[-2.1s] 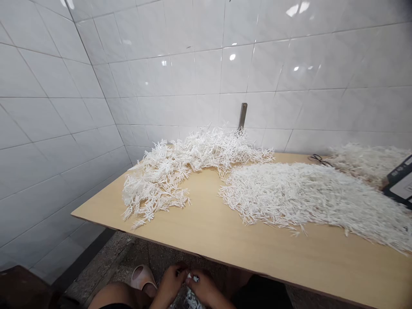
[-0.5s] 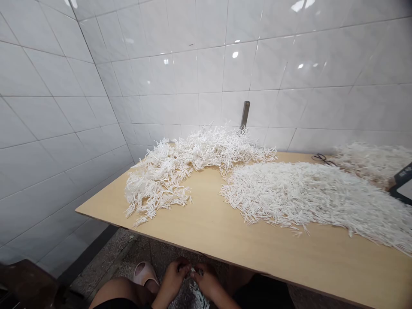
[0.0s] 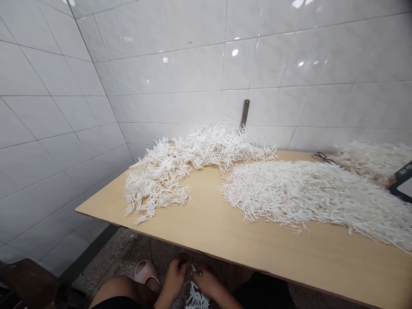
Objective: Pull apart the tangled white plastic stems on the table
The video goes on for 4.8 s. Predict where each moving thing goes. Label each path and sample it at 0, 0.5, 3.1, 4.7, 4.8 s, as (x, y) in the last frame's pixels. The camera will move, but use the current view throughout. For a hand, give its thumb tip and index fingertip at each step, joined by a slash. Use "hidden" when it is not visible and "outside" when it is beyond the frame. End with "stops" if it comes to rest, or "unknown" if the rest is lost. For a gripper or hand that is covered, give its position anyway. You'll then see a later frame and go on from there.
tangled cluster of white plastic stems: (196, 294) (192, 296) (191, 303) (178, 276) (177, 269)
left hand: (189, 260)/(190, 264) (196, 260)/(193, 278) (193, 261)/(190, 279) (168, 256)/(172, 258) (165, 267)/(167, 266)
right hand: (195, 275)/(191, 283) (190, 273)/(184, 283) (188, 275)/(186, 284) (188, 269)/(185, 273) (187, 270)/(184, 269)

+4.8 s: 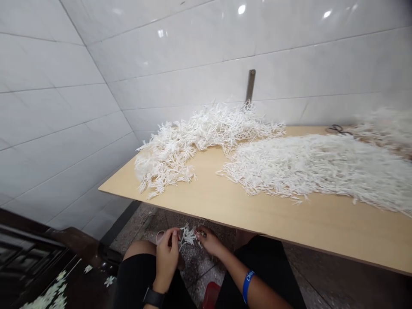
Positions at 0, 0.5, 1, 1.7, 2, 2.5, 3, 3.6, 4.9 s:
tangled cluster of white plastic stems: (187, 235) (191, 237) (186, 236) (179, 276) (198, 200) (210, 176) (207, 184) (206, 186) (209, 188)
left hand: (176, 233)/(178, 232) (188, 234)/(187, 230) (176, 227)/(174, 231) (170, 245)/(171, 257) (175, 167)/(172, 165) (212, 186)/(213, 175) (207, 190)/(207, 187) (205, 185)/(205, 193) (205, 182)/(201, 196)
right hand: (196, 236)/(194, 235) (201, 243)/(193, 233) (199, 229)/(198, 225) (195, 254)/(197, 256) (228, 189)/(219, 182) (217, 176)/(213, 178) (211, 190)/(209, 187) (215, 192)/(218, 196) (213, 195)/(221, 200)

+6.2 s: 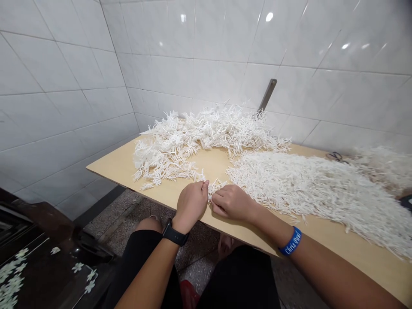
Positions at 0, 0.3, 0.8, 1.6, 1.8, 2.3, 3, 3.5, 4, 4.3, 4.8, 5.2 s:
tangled cluster of white plastic stems: (214, 190) (212, 189) (217, 188) (209, 186) (209, 187) (210, 190) (212, 210) (213, 210) (215, 213) (215, 213) (215, 212) (220, 195)
left hand: (208, 182)/(205, 197) (204, 179)/(203, 193) (204, 180)/(203, 192) (210, 189)/(213, 186) (209, 190)/(212, 190) (213, 193)/(208, 202) (205, 188)/(208, 189) (207, 190)/(209, 192) (212, 193)/(213, 200) (215, 195)/(216, 197) (215, 199)/(218, 202) (211, 190)/(212, 181)
right hand: (215, 201)/(220, 207) (218, 204)/(224, 213) (250, 174)/(237, 162) (218, 191)/(212, 190) (217, 192)/(215, 192) (221, 197)/(222, 198) (241, 178)/(230, 170) (226, 184)/(219, 183) (214, 197)/(210, 193) (218, 191)/(219, 198) (226, 182)/(224, 191) (238, 171)/(230, 170)

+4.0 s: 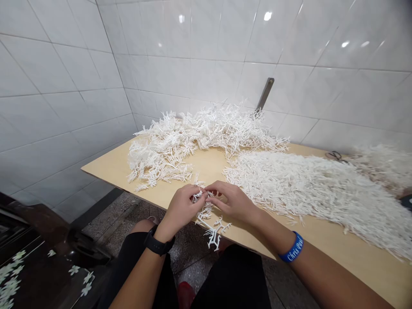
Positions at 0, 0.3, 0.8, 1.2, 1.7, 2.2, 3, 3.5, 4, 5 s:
tangled cluster of white plastic stems: (209, 215) (209, 214) (209, 214) (214, 196) (212, 187) (207, 173) (207, 173) (239, 151) (323, 42) outside
left hand: (206, 194)/(207, 201) (209, 196)/(211, 198) (210, 200)/(213, 203) (205, 191)/(206, 181) (197, 191)/(200, 179) (197, 190)/(200, 175) (199, 190)/(212, 186) (229, 212)/(219, 193) (242, 173)/(225, 160) (403, 52)/(371, 81)
right hand: (208, 198)/(204, 194) (213, 192)/(213, 199) (221, 182)/(219, 191) (233, 171)/(225, 170) (239, 172)/(227, 165) (217, 188)/(211, 187) (214, 183)/(218, 193) (242, 150)/(237, 162) (383, 25)/(329, 79) unknown

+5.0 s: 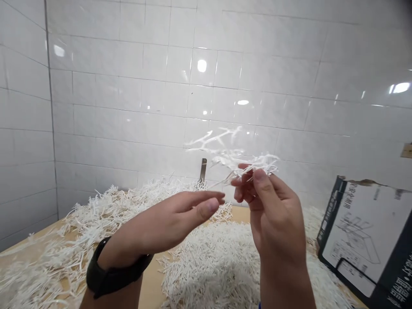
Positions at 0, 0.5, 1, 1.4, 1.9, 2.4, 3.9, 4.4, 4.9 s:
tangled cluster of white plastic stems: (235, 156) (216, 171) (203, 168) (194, 167) (173, 157) (158, 159) (149, 161) (176, 163) (188, 165)
left hand: (220, 205)/(228, 204) (214, 190)/(226, 232) (213, 184)/(240, 219) (203, 168)/(236, 182) (174, 158)/(192, 172) (167, 153)/(191, 159) (161, 157)/(180, 163) (187, 161)/(208, 171) (198, 169)/(218, 184)
right hand: (258, 171)/(242, 181) (228, 188)/(218, 219) (205, 200)/(211, 239) (186, 210)/(189, 223) (172, 221)/(194, 253) (209, 212)/(196, 205) (172, 229)/(182, 250) (191, 211)/(199, 229) (192, 188)/(193, 210)

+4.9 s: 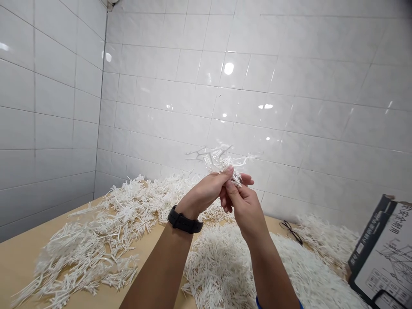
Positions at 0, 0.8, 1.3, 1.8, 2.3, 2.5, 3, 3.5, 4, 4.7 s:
tangled cluster of white plastic stems: (223, 161) (212, 158) (221, 160) (223, 160) (227, 162) (227, 163) (229, 165) (241, 172) (233, 180) (197, 147)
left hand: (233, 165)/(248, 183) (227, 156)/(246, 164) (235, 173)/(247, 167) (236, 177)/(250, 169) (241, 178)/(250, 182) (241, 177)/(254, 176) (244, 178)/(255, 180) (244, 180)/(263, 192) (252, 201)/(257, 194) (217, 150)/(224, 166)
right hand: (226, 182)/(224, 202) (225, 201)/(241, 219) (253, 182)/(247, 184) (240, 189)/(236, 182) (239, 188)/(234, 181) (235, 191)/(233, 178) (238, 191)/(229, 179) (234, 188)/(229, 191) (227, 195)/(229, 205) (214, 201)/(225, 226)

